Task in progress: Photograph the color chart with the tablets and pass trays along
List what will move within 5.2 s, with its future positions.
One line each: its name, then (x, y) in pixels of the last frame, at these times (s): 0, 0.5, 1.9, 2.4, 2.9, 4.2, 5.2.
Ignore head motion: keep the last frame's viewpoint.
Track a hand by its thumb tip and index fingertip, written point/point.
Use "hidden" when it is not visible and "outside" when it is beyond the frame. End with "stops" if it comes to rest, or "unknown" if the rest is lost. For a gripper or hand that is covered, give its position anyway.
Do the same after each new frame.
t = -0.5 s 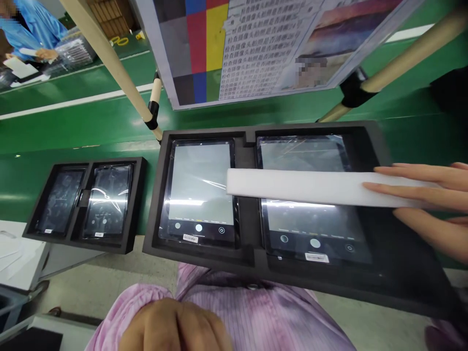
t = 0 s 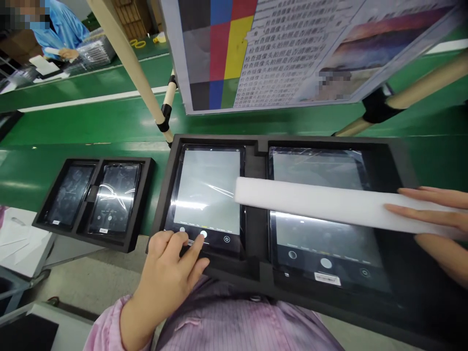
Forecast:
black foam tray: (256, 214) (256, 214) (256, 214) (257, 214) (262, 211) (284, 303) (284, 303)
black tablet: (208, 197) (208, 197) (208, 197) (208, 200) (208, 203) (213, 200) (243, 172)
black tablet: (325, 214) (325, 214) (325, 214) (348, 227) (361, 229) hidden hidden
white foam strip: (332, 202) (325, 200) outside (431, 219) stops
left hand: (198, 257)/(202, 240) (199, 287)/(212, 284) (213, 266)/(226, 249) (172, 251)/(172, 226) (175, 245)/(159, 214) (167, 236)/(169, 193) (235, 234)/(168, 194)

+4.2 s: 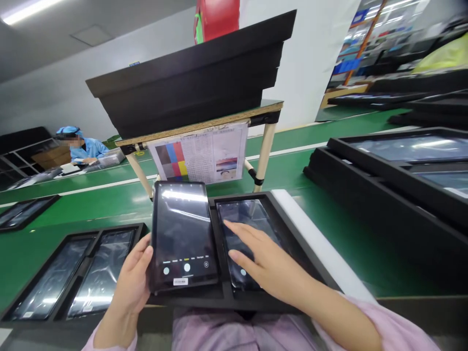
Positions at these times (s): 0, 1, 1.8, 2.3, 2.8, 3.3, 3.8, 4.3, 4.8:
black tablet: (184, 235) (195, 213) (197, 213) (187, 229) (201, 246) (178, 252) (181, 249) stops
black tablet: (249, 242) (249, 242) (249, 242) (249, 242) (249, 242) (249, 242) (254, 237) (223, 219) (198, 212)
left hand: (157, 245)/(158, 232) (199, 256)/(158, 230) (194, 257)/(158, 231) (157, 248)/(154, 233) (165, 259)/(159, 242) (157, 245)/(155, 237) (149, 248)/(130, 229) (195, 268)/(182, 233) (196, 258)/(159, 237)
right hand: (233, 248)/(225, 224) (227, 221)/(217, 226) (228, 221)/(215, 225) (221, 233)/(213, 193) (225, 220)/(225, 182) (278, 258)/(291, 256) (276, 236)/(275, 226) (249, 245)/(264, 200) (236, 212)/(219, 219)

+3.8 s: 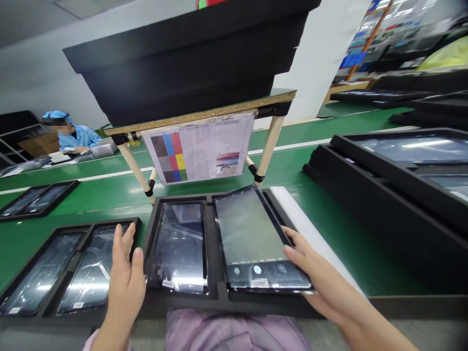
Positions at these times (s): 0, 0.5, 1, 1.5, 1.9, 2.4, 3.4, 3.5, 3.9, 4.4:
black tablet: (256, 239) (225, 222) (196, 210) (196, 212) (195, 211) (199, 248) (257, 250) stops
left hand: (142, 247)/(121, 226) (191, 273)/(178, 232) (192, 259)/(153, 235) (197, 260)/(151, 238) (189, 262)/(153, 238) (158, 254)/(157, 235) (224, 237)/(220, 223) (205, 249)/(206, 234) (170, 243)/(173, 234) unknown
right hand: (278, 237)/(275, 225) (252, 250)/(268, 200) (239, 213)/(218, 219) (238, 214)/(220, 220) (239, 214)/(221, 219) (255, 236)/(241, 191) (281, 236)/(263, 230) (266, 242)/(253, 235) (284, 236)/(261, 226) (289, 238)/(272, 240)

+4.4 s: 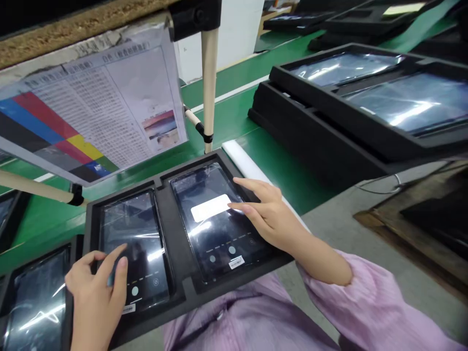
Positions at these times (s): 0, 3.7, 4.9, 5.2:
black foam tray: (7, 219) outside (160, 256) (166, 247)
black tablet: hidden outside (111, 274) (122, 264)
black tablet: hidden outside (212, 224) (216, 218)

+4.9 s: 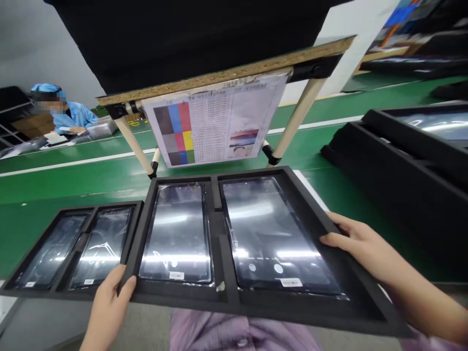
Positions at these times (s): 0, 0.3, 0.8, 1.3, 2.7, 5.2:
white foam strip: (322, 205) (322, 205) (296, 203) (279, 202) (271, 213) (357, 234)
black tablet: (178, 232) (183, 231) (187, 232) stops
black tablet: (274, 232) (274, 227) (268, 222) (280, 220) stops
left hand: (139, 275)/(137, 269) (139, 274)/(141, 264) (143, 272)/(139, 251) (143, 271)/(137, 242) (156, 262)/(168, 252) (168, 264)/(154, 236)

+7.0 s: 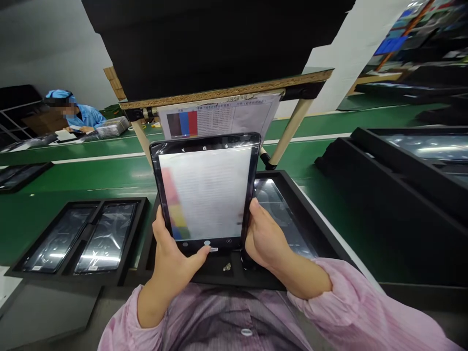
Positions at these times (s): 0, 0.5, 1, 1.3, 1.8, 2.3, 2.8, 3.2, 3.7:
black tablet: (206, 193) (207, 193) (200, 204) (213, 234) (207, 237) (192, 221) stops
black tablet: (278, 213) (278, 213) (278, 213) (278, 213) (278, 213) (278, 213) (296, 222) (227, 194) (208, 198)
left hand: (203, 241)/(158, 207) (207, 238)/(159, 207) (162, 231)/(153, 209) (154, 230)/(148, 211) (163, 217)/(159, 203) (170, 201)/(172, 197) (162, 217)/(157, 197) (201, 238)/(178, 206) (209, 246)/(158, 212)
right hand: (251, 196)/(229, 200) (251, 197)/(226, 198) (253, 198)/(223, 192) (279, 212)/(255, 159) (291, 202)/(276, 183) (299, 222)/(299, 229) (300, 213)/(300, 187) (279, 215)/(263, 178) (258, 199)/(231, 204)

